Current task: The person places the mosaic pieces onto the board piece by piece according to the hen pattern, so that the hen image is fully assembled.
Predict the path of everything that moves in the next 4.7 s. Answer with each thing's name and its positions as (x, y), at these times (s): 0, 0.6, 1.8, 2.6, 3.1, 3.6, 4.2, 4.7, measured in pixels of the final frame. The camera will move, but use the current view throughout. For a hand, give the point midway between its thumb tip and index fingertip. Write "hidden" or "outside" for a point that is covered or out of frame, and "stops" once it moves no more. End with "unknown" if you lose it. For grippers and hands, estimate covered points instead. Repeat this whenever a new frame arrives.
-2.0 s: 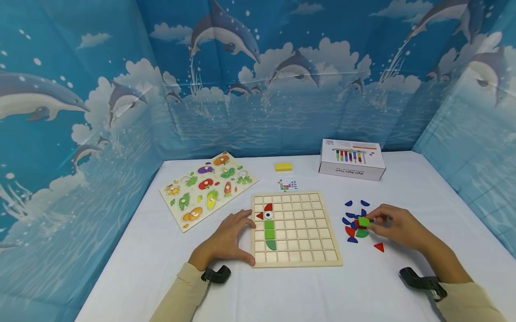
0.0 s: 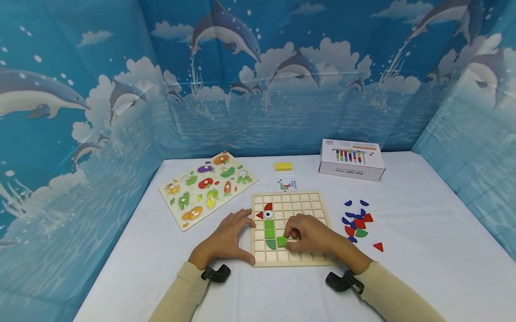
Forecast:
right hand: (294, 243) (295, 245) (293, 244) (298, 240) (330, 233) (370, 236) stops

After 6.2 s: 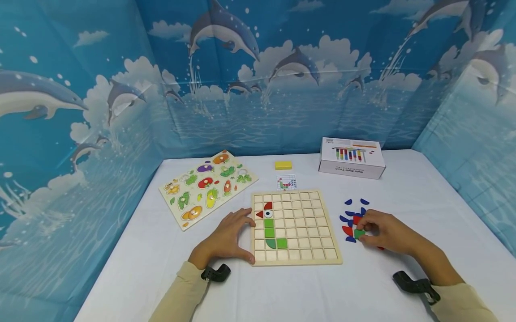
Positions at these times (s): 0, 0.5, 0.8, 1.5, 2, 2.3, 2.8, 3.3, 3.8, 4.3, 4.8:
dark green quarter-circle tile: (360, 233) (343, 226) (327, 226) (296, 235) (293, 241) stops
right hand: (366, 236) (351, 229) (334, 228) (304, 237) (300, 243) (300, 243) (300, 244) (300, 243) (303, 239) (336, 221) (380, 233)

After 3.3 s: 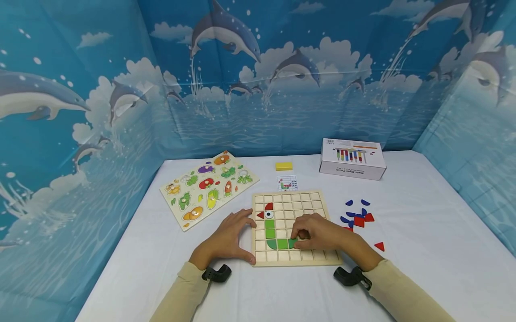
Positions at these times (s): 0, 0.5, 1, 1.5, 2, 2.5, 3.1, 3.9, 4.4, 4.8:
red triangle tile: (380, 246) (380, 246) (380, 246) (380, 246) (379, 245) (378, 241) (376, 241) (377, 239) (370, 236) (345, 228)
right hand: (301, 244) (303, 240) (337, 222) (380, 234) (387, 247) (384, 242) (382, 243) (384, 241) (378, 239) (355, 230)

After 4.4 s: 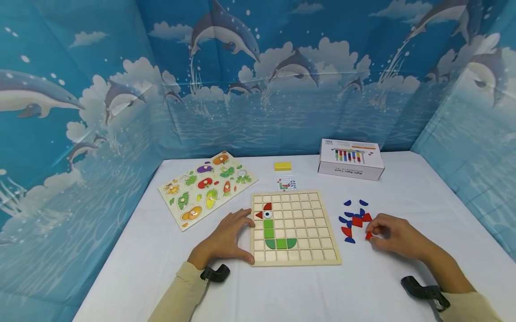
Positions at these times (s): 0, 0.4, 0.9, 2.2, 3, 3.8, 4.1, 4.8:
red triangle tile: (368, 236) (344, 228) (309, 228) (282, 255) stops
right hand: (376, 239) (354, 230) (318, 229) (289, 257) (290, 258) (310, 237) (333, 223) (377, 219)

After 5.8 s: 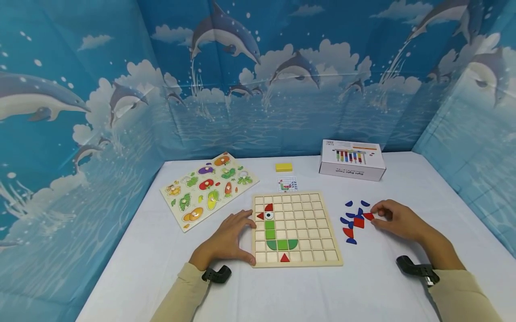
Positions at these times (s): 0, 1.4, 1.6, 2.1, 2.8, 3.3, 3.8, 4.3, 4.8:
red quarter-circle tile: (368, 216) (348, 210) (335, 208) (302, 216) (283, 232) stops
right hand: (378, 218) (359, 213) (346, 211) (314, 218) (293, 234) stops

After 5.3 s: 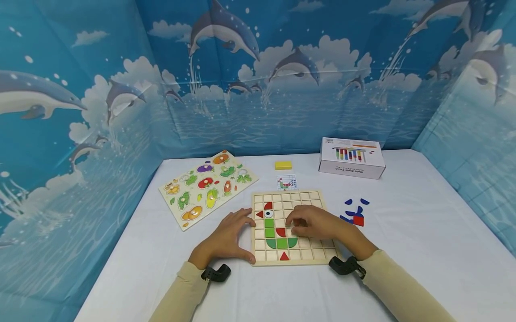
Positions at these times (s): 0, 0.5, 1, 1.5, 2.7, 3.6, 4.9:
red square tile: (358, 221) (358, 221) (358, 221) (357, 221) (359, 224) (327, 217) (292, 231)
right hand: (297, 229) (334, 221) (370, 228) (370, 226) (370, 228) (340, 219) (305, 232)

